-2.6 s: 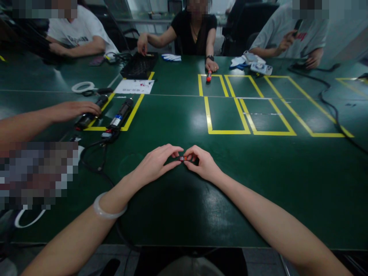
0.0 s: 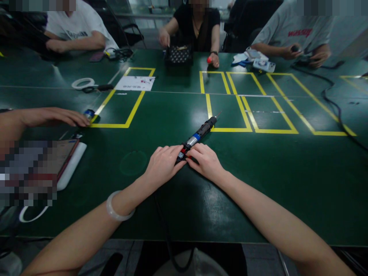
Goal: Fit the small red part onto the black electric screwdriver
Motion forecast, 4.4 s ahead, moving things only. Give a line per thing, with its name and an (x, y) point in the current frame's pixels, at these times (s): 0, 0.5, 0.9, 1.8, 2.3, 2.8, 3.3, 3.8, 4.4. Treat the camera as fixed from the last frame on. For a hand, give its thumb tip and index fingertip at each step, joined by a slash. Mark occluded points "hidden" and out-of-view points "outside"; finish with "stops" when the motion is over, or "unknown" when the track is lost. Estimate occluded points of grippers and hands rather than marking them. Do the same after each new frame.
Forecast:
black electric screwdriver: (194, 140) (193, 140) (195, 139) (152, 121) (121, 114) (121, 114) (120, 114) (119, 114) (127, 117)
small red part: (185, 153) (184, 152) (186, 154) (144, 134) (116, 129) (116, 128) (116, 129) (116, 129) (126, 129)
left hand: (185, 161)/(184, 148) (185, 161)/(183, 146) (189, 159)/(185, 142) (150, 136)/(142, 126) (123, 129)/(111, 122) (123, 130)/(113, 126) (122, 129)/(113, 126) (123, 130)/(113, 126) (131, 131)/(123, 128)
right hand: (187, 159)/(187, 159) (190, 157)/(186, 158) (190, 157)/(187, 159) (196, 153)/(191, 153) stops

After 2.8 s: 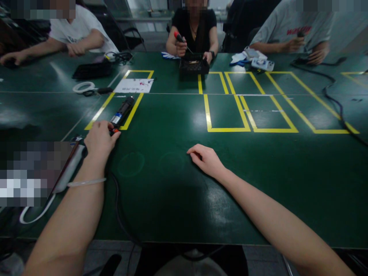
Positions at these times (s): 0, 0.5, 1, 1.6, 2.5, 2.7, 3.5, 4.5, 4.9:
black electric screwdriver: (119, 116) (118, 116) (117, 117) (123, 119) (177, 135) (176, 134) (176, 134) (181, 139) (183, 140)
small red part: (115, 130) (115, 131) (115, 131) (125, 131) (177, 153) (175, 151) (181, 158) stops
left hand: (121, 132)/(112, 128) (121, 131)/(112, 128) (121, 132)/(112, 128) (129, 133)/(122, 130) (176, 155)/(177, 148) (177, 153)/(177, 151) (181, 159)/(183, 158) (178, 164)/(180, 146) (179, 166)/(180, 147)
right hand: (192, 154)/(187, 156) (192, 154)/(187, 156) (192, 155)/(187, 156) (192, 155)/(187, 156) (192, 154)/(188, 156) (192, 154)/(187, 156) (183, 161)/(184, 155) (184, 163)/(183, 161) (184, 164)/(183, 164)

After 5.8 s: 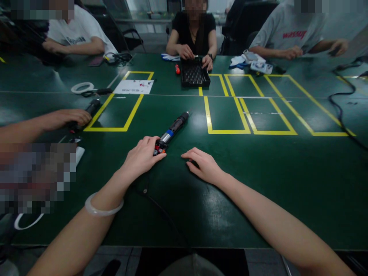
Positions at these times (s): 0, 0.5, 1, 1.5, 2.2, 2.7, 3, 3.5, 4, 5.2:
black electric screwdriver: (168, 135) (126, 121) (121, 118) (121, 119) (121, 119) (121, 119) (121, 119) (121, 119) (121, 119) (156, 126)
small red part: (162, 151) (120, 137) (115, 134) (111, 123) (179, 156) (182, 161) (182, 162) (183, 159) stops
left hand: (164, 153)/(159, 139) (128, 137)/(116, 126) (122, 136)/(111, 130) (117, 127)/(117, 124) (176, 157)/(180, 153) (181, 161)/(181, 156) (181, 161)/(181, 156) (182, 162)/(181, 159) (181, 161)/(180, 158) (153, 144)/(147, 134)

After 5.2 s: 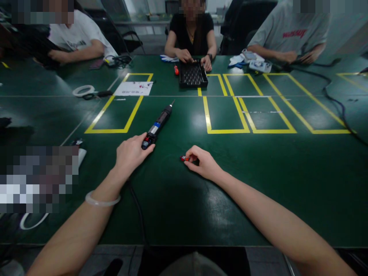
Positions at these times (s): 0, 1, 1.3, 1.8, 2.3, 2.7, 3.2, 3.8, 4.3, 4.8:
black electric screwdriver: (156, 127) (187, 142) (187, 141) (182, 140) (142, 125) (123, 122) stops
small red part: (183, 159) (181, 156) (180, 159) (174, 157) (137, 139) (119, 136) (117, 133) (178, 155) (181, 159) (183, 158)
left hand: (154, 145)/(147, 135) (182, 166)/(180, 149) (184, 164)/(182, 146) (175, 160)/(174, 144) (141, 141)/(134, 132) (126, 136)/(115, 130) (122, 135)/(116, 135) (177, 157)/(179, 152) (180, 162)/(180, 160) (179, 162)/(181, 156)

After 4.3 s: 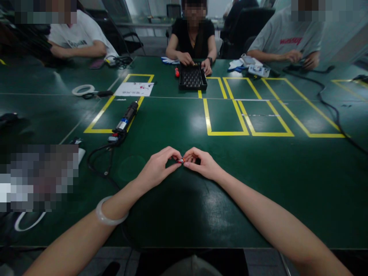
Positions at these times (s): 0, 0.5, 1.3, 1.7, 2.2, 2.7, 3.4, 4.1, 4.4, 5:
black electric screwdriver: (124, 122) (124, 122) (124, 122) (132, 123) (176, 137) (185, 141) (186, 141) (160, 130) (134, 123) (121, 121)
small red part: (181, 160) (183, 160) (198, 143) (196, 144) (188, 152) (182, 157) (180, 158) (154, 145) (129, 138) (117, 134)
left hand: (181, 163)/(181, 161) (180, 163)/(181, 157) (126, 137)/(115, 132) (135, 139)/(126, 132) (173, 155)/(168, 142) (180, 162)/(177, 148) (182, 162)/(178, 146) (158, 147)/(151, 135) (137, 139)/(126, 130) (122, 135)/(113, 133)
right hand: (184, 165)/(184, 160) (186, 163)/(186, 159) (201, 141)/(200, 144) (199, 143)/(198, 144) (189, 155)/(190, 151) (182, 161)/(182, 161) (183, 162)/(181, 162) (188, 161)/(184, 162) stops

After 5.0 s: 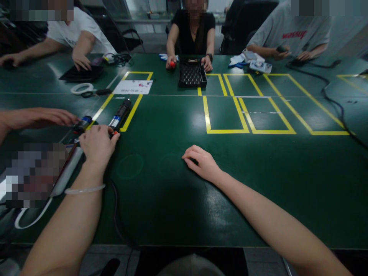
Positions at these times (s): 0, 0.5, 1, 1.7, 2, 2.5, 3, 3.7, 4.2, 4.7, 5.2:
black electric screwdriver: (118, 119) (116, 119) (116, 119) (116, 119) (116, 119) (116, 119) (117, 119) (161, 128) (188, 143) stops
small red part: (115, 133) (144, 138) (174, 154) (180, 160) (180, 159) (180, 159) (182, 157) (182, 156) (180, 158) stops
left hand: (120, 133)/(111, 132) (143, 134)/(147, 133) (173, 155)/(176, 152) (178, 162)/(180, 159) (180, 165)/(179, 159) (172, 155)/(172, 153) (120, 136)/(106, 131) (158, 147)/(153, 135) (178, 164)/(179, 149) (179, 166)/(181, 148) (184, 163)/(181, 147)
right hand: (186, 160)/(182, 161) (186, 159)/(182, 161) (186, 159)/(182, 160) (183, 164)/(183, 161) (183, 164)/(183, 161) (184, 163)/(183, 162) (185, 161)/(184, 160) (185, 160)/(185, 159) (182, 163)/(179, 162) (181, 165)/(180, 164) (184, 163)/(181, 164)

